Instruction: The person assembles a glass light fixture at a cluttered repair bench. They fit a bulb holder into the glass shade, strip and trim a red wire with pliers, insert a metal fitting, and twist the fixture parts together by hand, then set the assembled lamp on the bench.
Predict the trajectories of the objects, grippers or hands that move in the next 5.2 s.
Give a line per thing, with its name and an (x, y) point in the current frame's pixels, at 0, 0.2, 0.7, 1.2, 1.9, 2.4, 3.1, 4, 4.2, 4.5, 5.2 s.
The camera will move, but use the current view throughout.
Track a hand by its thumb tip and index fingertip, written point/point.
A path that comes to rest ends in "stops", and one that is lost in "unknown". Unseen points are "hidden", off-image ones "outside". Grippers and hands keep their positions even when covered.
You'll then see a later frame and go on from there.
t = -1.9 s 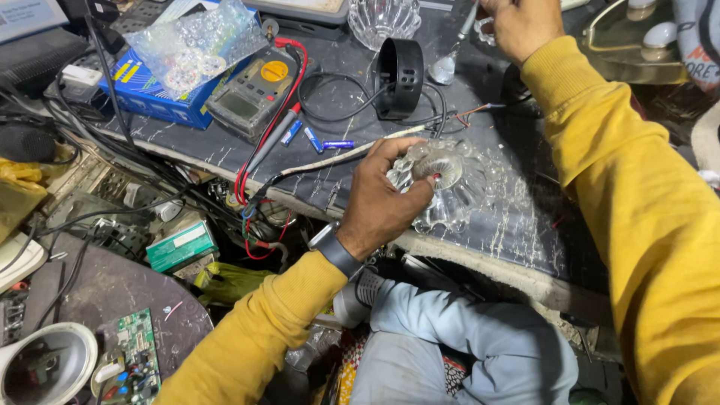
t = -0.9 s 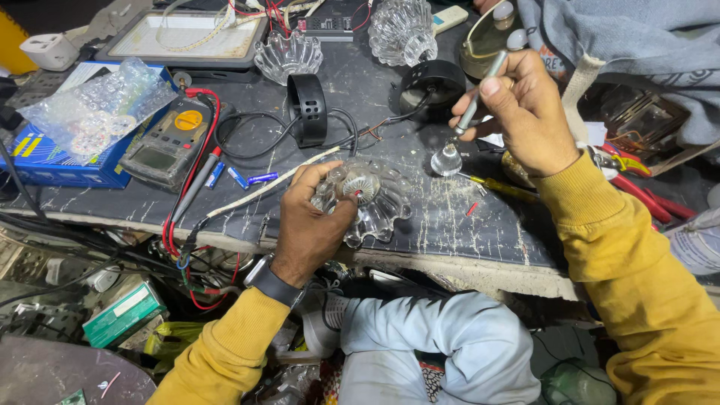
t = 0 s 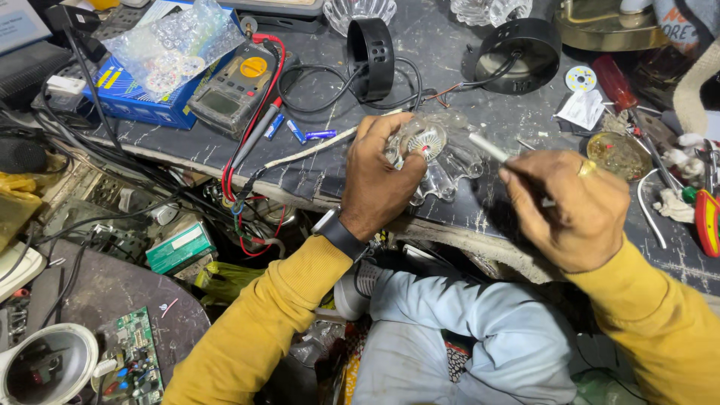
fluted glass shade with LED core: (436, 155) (436, 157) (437, 156) (437, 157) (442, 161) (443, 161) (439, 160) (444, 161) (446, 159) (449, 160) (451, 156)
threaded metal rod: (495, 152) (481, 170) (467, 182) (447, 169) (444, 168) (447, 164) (448, 161) (438, 146) (446, 150) (455, 147) (479, 142)
crystal finial knob: hidden hidden hidden hidden hidden hidden hidden (476, 173) (473, 171) (482, 174) (537, 149)
black round lamp base with looped cable: (371, 58) (371, 58) (371, 58) (371, 58) (371, 58) (358, 66) (345, 76) stops
left hand: (415, 154)/(411, 118) (416, 155)/(411, 119) (415, 155)/(408, 118) (418, 156)/(409, 119) (428, 165)/(415, 123) (425, 172)/(415, 121) (423, 183)/(410, 129) (438, 157)/(451, 131) (440, 160)/(446, 143) (440, 157)/(440, 142) (431, 143)/(440, 138)
right hand: (505, 171)/(518, 163) (505, 201)/(506, 184) (491, 206)/(489, 189) (464, 197)/(464, 179) (467, 214)/(450, 177) (477, 202)/(471, 167) (478, 184)/(493, 175) (458, 150)/(459, 165) (458, 142)/(463, 160) (489, 154)/(482, 158) (540, 122)/(535, 135)

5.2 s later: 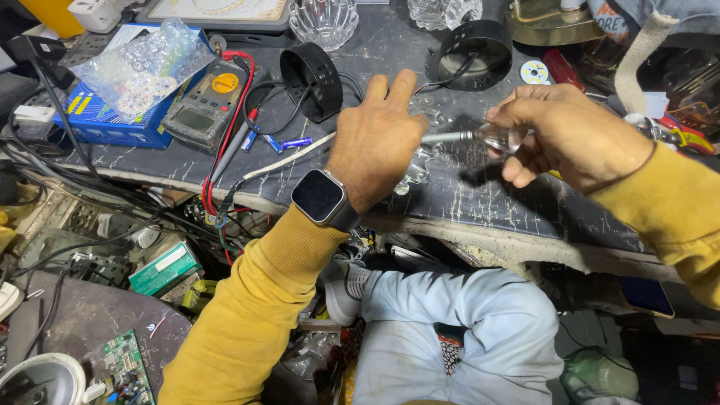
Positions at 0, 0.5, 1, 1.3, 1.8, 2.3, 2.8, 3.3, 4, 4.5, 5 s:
threaded metal rod: (446, 137) (444, 141) (518, 162) (549, 209) (564, 196) (545, 137) (486, 87) (481, 95) (462, 61) (483, 110) (421, 143)
crystal finial knob: (498, 138) (499, 168) (567, 197) (591, 248) hidden hidden hidden hidden (495, 104) (506, 109) (517, 114)
left hand: (402, 141)/(409, 136) (403, 143)/(408, 140) (501, 183)/(508, 138) (523, 221)/(516, 206) (548, 204)/(549, 186) (552, 106)/(530, 101) (482, 50)/(426, 104) (471, 77)/(434, 95) (457, 33)/(414, 74) (476, 105)/(448, 82) (387, 103)/(398, 101)
right hand: (497, 114)/(495, 126) (467, 134)/(466, 167) (535, 156)/(532, 198) (550, 212)/(547, 254) (558, 211)/(564, 205) (565, 158)/(566, 140) (503, 101)/(514, 90) (491, 107)/(498, 95) (491, 115)/(501, 99) (479, 129)/(469, 106) (445, 164)/(445, 148)

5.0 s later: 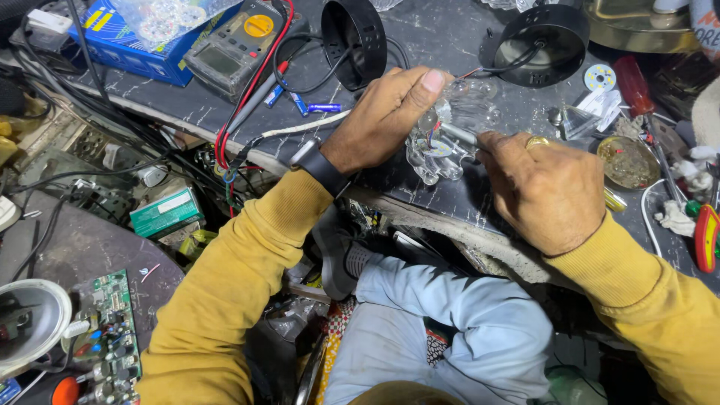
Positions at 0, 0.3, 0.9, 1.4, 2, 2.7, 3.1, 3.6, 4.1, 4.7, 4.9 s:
threaded metal rod: (461, 135) (457, 135) (456, 138) (457, 132) (454, 136) (462, 143) (458, 144) (462, 147) (446, 140) stops
left hand: (434, 82)/(444, 82) (430, 82)/(442, 91) (436, 93)/(453, 91) (435, 102)/(450, 94) (434, 101)/(455, 87) (429, 99)/(452, 87) (437, 110)/(456, 93) (430, 106)/(456, 91) stops
right hand: (482, 163)/(487, 145) (493, 167)/(478, 137) (488, 162)/(481, 130) (468, 131)/(480, 153) (477, 163)/(476, 138) (500, 169)/(494, 129) (484, 173)/(481, 143) (462, 168)/(492, 135) (472, 169)/(474, 145) (485, 173)/(482, 144) (486, 170)/(486, 149)

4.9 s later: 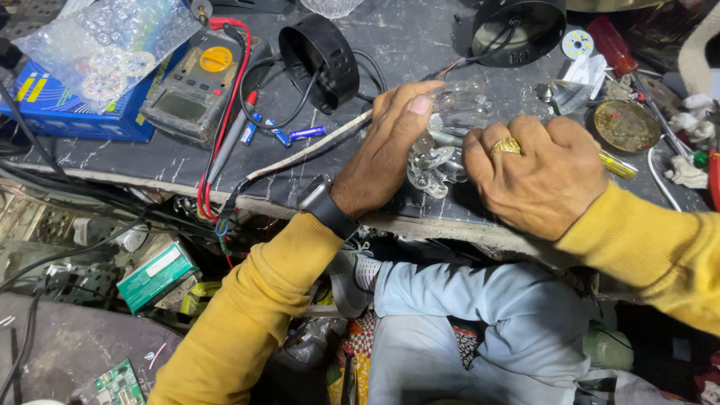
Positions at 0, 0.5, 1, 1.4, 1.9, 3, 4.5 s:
fluted glass shade with LED core: (444, 141) (451, 139) (450, 139) (447, 140) (438, 151) (450, 147) (209, 72)
threaded metal rod: (448, 138) (454, 139) (461, 138) (449, 136) (440, 143) (457, 143) (119, 78)
black round lamp base with looped cable: (318, 62) (318, 62) (318, 62) (318, 62) (318, 62) (318, 62) (320, 87)
left hand: (417, 107)/(439, 87) (418, 106)/(438, 85) (426, 112)/(441, 88) (415, 110)/(432, 88) (416, 118)/(435, 97) (422, 123)/(439, 95) (69, 36)/outside
right hand: (492, 162)/(488, 140) (471, 171)/(496, 157) (478, 136)/(494, 150) (492, 164)/(482, 125) (455, 152)/(473, 164) (472, 153)/(498, 160) (543, 167)/(558, 160)

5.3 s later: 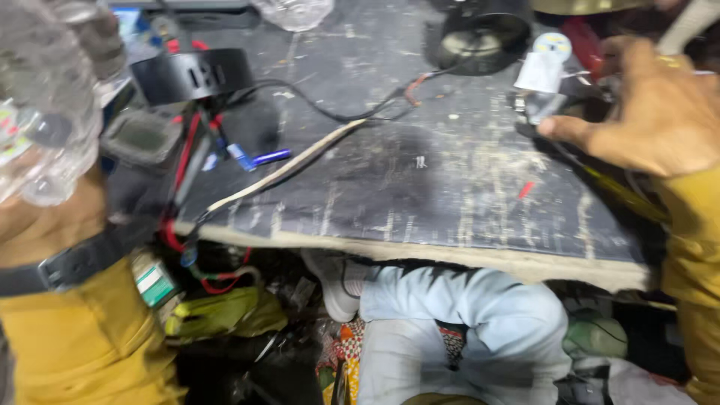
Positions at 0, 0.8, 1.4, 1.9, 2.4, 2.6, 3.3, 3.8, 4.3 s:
fluted glass shade with LED core: (39, 107) (341, 168) (344, 175) (348, 175) (355, 167) (361, 165) (358, 164) (337, 174) (318, 174)
threaded metal rod: hidden (344, 184) (349, 192) (354, 192) (361, 182) (368, 182) (365, 181) (340, 187) (320, 187)
crystal finial knob: (538, 107) (554, 77) (536, 143) stops
black round lamp base with looped cable: (193, 75) (279, 97) (269, 94) (265, 97) (252, 92) (249, 92) (251, 97) (254, 90) (256, 101)
black round lamp base with stripped wires: (484, 38) (484, 38) (484, 38) (484, 38) (484, 38) (484, 38) (338, 39) (391, 57) (391, 57)
round tin of soldering flux: hidden hidden (646, 114) outside (609, 159) (620, 157) (620, 157) hidden hidden
red-handled screwdriver: (593, 62) (593, 62) (593, 62) (593, 62) (593, 62) (593, 62) (593, 62) (614, 57) (547, 90)
left hand: outside (302, 142)/(286, 85) (313, 153)/(290, 105) (317, 152)/(294, 99) (327, 149)/(307, 94) (330, 146)/(310, 88) (330, 147)/(313, 87) (303, 153)/(285, 104) (290, 153)/(269, 111)
right hand: (544, 128)/(614, 43) (526, 98)/(532, 64) (551, 173)/(561, 104) (691, 114)/(704, 61) (546, 132)/(572, 97) (504, 52)/(549, 16) (353, 35)/outside (538, 109)/(595, 64) (479, 119)/(504, 113)

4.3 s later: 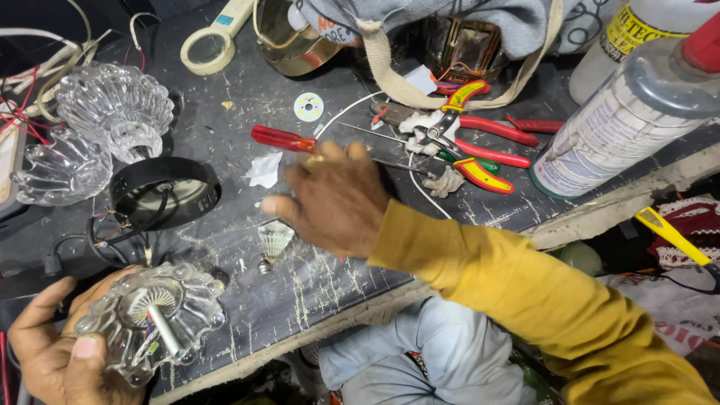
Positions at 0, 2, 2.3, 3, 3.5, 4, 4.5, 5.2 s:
fluted glass shade with LED core: (155, 321) (178, 282) (175, 290) (167, 292) (166, 284) (151, 298) (153, 287) (150, 298)
threaded metal rod: (164, 331) (195, 293) (189, 297) (181, 297) (182, 291) (165, 305) (164, 299) (158, 314)
black round lamp base with looped cable: (51, 295) (23, 289) (19, 295) outside (5, 300) (17, 285) (19, 281) (22, 280)
round tin of soldering flux: hidden (367, 197) (348, 204) (350, 201) stops
red-handled screwdriver: (309, 145) (292, 153) stops
left hand: (95, 332)/(71, 295) (123, 295)/(129, 238) (101, 304)/(116, 238) (107, 296)/(86, 265) (189, 305)/(76, 274) (146, 312)/(94, 290) (138, 307)/(124, 302) (130, 308)/(116, 313)
right hand: (264, 200)/(297, 175) (351, 240)/(358, 174) (331, 236)/(328, 177) (296, 267)/(268, 227) (233, 309)/(186, 285) (212, 314)/(139, 290) (212, 313)/(133, 285) (212, 320)/(142, 297)

